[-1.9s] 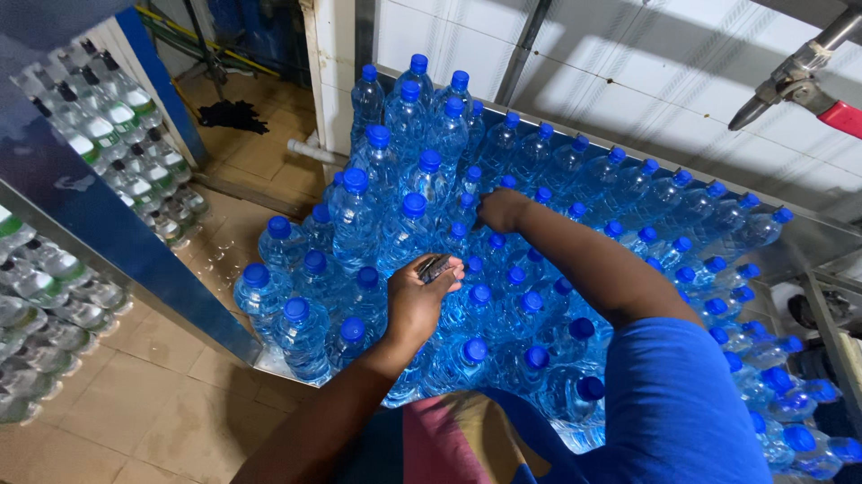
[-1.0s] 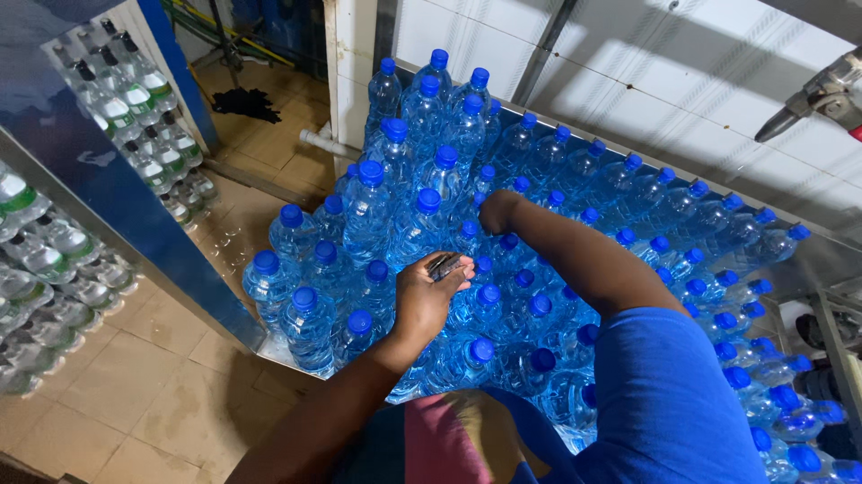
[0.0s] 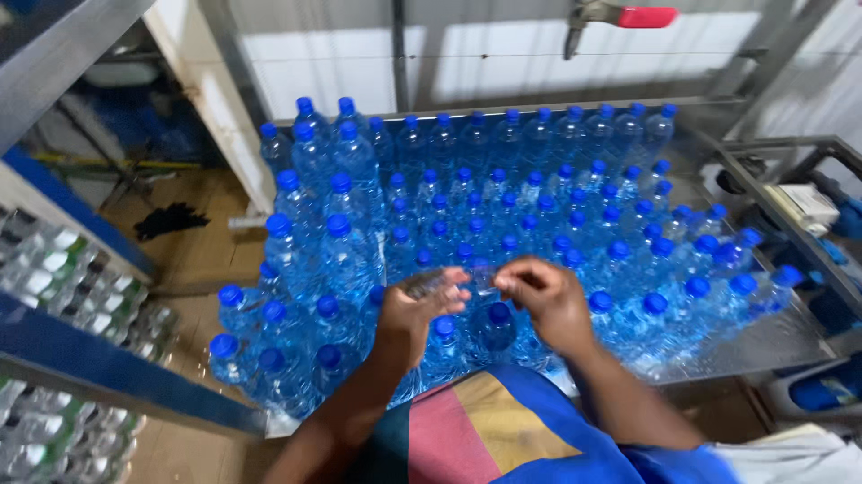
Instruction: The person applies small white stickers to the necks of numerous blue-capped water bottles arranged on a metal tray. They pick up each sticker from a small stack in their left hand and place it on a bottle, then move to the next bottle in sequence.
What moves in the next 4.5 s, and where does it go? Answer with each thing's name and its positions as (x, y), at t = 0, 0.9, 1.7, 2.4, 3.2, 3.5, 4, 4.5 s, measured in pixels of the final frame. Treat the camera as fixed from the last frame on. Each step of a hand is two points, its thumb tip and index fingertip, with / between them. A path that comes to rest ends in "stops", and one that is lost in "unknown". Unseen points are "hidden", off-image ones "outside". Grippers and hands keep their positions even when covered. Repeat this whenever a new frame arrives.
stack of clear printed neck seals: (426, 285) (454, 306) (382, 257) (371, 271) (372, 268) (366, 265) (391, 261) (375, 262)
clear neck seal: (485, 281) (489, 311) (465, 210) (434, 214) hidden hidden hidden hidden
clear neck seal: hidden hidden hidden hidden hidden hidden (411, 248) (432, 204)
left hand: (460, 294)/(455, 277) (489, 325)/(483, 312) (412, 258)/(407, 258) (390, 265)/(388, 266) (374, 268)/(378, 255) (372, 268)/(368, 258) (409, 260)/(403, 255) (393, 256)/(387, 255)
right hand: (497, 289)/(499, 284) (495, 311)/(489, 311) (460, 217)/(460, 211) (428, 232)/(422, 225) (413, 248)/(391, 222) (385, 225)/(372, 218) (410, 255)/(409, 247) (438, 208)/(422, 204)

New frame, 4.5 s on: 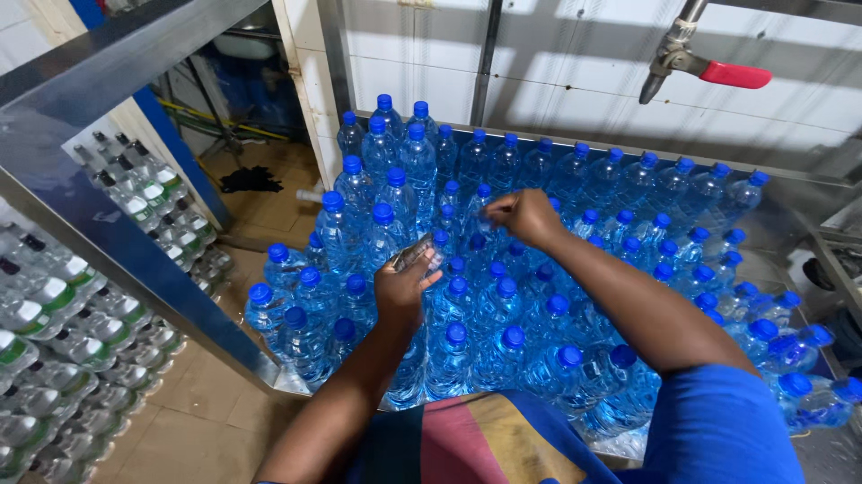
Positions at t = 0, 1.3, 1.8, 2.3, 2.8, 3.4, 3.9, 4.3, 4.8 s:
clear neck seal: hidden hidden (431, 248) (433, 262) (504, 166) (489, 185) hidden hidden hidden
right hand: (489, 222)/(476, 214) (462, 219)/(458, 193) (437, 255)/(429, 246) (452, 258)/(440, 263) (497, 173)/(492, 170) (477, 187)/(476, 180) (462, 202)/(471, 177) (432, 286)/(428, 249) (445, 255)/(443, 246)

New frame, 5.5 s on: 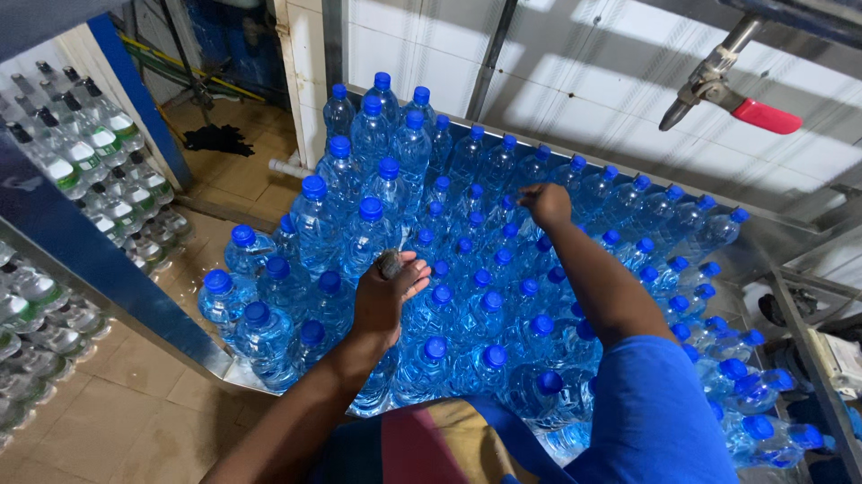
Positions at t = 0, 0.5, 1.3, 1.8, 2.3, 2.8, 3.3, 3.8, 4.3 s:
stack of clear printed neck seals: (392, 265) (395, 264) (462, 350) (478, 359) (522, 347) (470, 283) (465, 287) (466, 284) (481, 280)
clear neck seal: hidden hidden hidden (512, 376) (564, 360) (550, 238) (526, 213) hidden hidden
left hand: (423, 266)/(416, 260) (418, 266)/(414, 257) (489, 376)/(486, 375) (500, 383)/(504, 381) (541, 360)/(547, 354) (487, 288)/(487, 274) (483, 291)/(479, 276) (487, 284)/(478, 275) (504, 287)/(497, 276)
right hand: (511, 200)/(508, 190) (494, 197)/(505, 181) (479, 385)/(497, 374) (514, 383)/(521, 382) (568, 372)/(574, 371) (538, 240)/(533, 232) (517, 229)/(516, 226) (508, 257)/(503, 224) (514, 286)/(514, 276)

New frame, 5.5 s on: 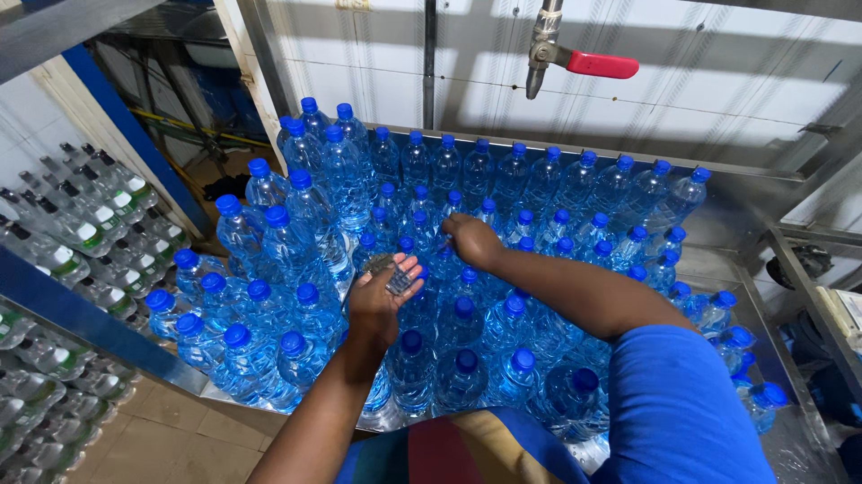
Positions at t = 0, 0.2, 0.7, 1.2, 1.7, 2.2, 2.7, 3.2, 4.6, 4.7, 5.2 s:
stack of clear printed neck seals: (392, 274) (390, 271) (387, 273) (385, 273) (384, 273) (384, 272) (370, 274) (353, 273) (400, 268) (405, 264) (406, 274)
clear neck seal: hidden hidden hidden hidden hidden hidden hidden hidden (420, 253) (423, 245) (465, 255)
left hand: (395, 268)/(403, 260) (394, 267)/(401, 257) (391, 268)/(397, 259) (390, 268)/(395, 259) (394, 265)/(392, 263) (404, 268)/(400, 268) (382, 269)/(381, 268) (360, 268)/(362, 267) (416, 264)/(409, 259) (417, 265)/(413, 262) (422, 272)/(415, 272)
right hand: (439, 244)/(433, 233) (442, 248)/(438, 249) (439, 241)/(435, 239) (441, 273)/(432, 251) (405, 277)/(401, 248) (413, 262)/(412, 249) (428, 255)/(412, 251) (404, 275)/(403, 262) (415, 258)/(412, 256) (422, 260)/(415, 244) (466, 264)/(458, 256)

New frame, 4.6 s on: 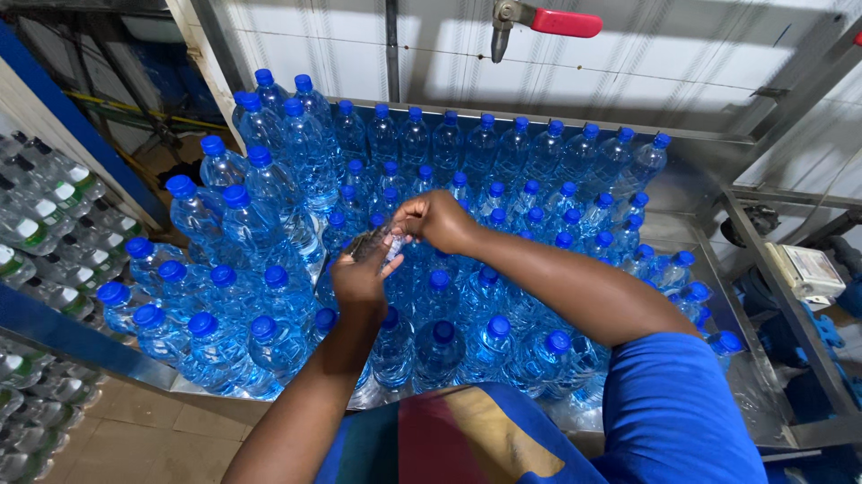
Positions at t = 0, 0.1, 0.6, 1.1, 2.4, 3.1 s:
stack of clear printed neck seals: (374, 245) (380, 240) (381, 251) (377, 250) (386, 252) (391, 255)
clear neck seal: (395, 229) (397, 220) (440, 229) (447, 242) hidden hidden
clear neck seal: hidden hidden hidden hidden (411, 245) (459, 220)
left hand: (390, 240)/(384, 236) (393, 241)/(388, 238) (397, 248)/(391, 248) (389, 244)/(383, 247) (405, 247)/(401, 249) (413, 250)/(411, 250)
right hand: (390, 234)/(386, 232) (397, 236)/(389, 220) (442, 238)/(434, 230) (443, 253)/(438, 243) (409, 259)/(410, 242) (459, 221)/(447, 213)

